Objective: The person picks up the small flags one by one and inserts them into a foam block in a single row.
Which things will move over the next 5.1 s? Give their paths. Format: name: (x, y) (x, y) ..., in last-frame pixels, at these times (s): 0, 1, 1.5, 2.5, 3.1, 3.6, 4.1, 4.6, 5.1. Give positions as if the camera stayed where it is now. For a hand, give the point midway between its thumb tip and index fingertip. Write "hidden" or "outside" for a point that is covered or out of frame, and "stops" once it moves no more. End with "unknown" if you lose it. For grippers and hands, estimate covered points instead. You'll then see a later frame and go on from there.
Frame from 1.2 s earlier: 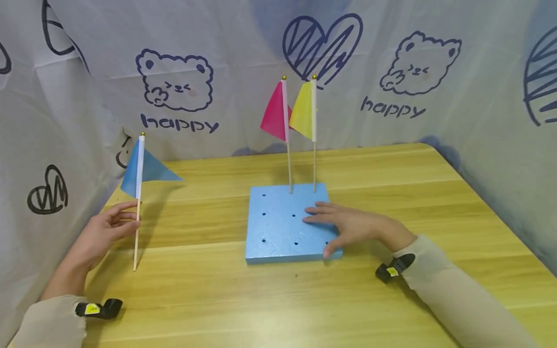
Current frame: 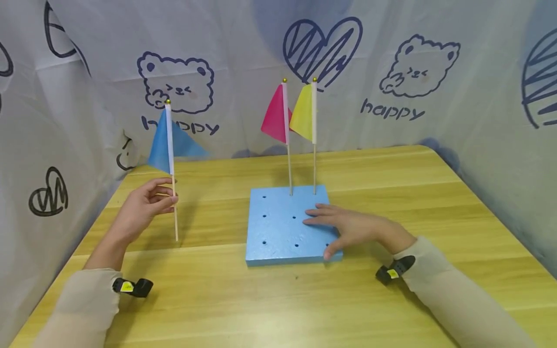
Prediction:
small blue flag: (171, 157) (198, 137) (214, 128) (240, 125) (250, 131) stops
left hand: (180, 188) (211, 169) (228, 160) (251, 158) (259, 166) (259, 168) (258, 168) (251, 172) (243, 178)

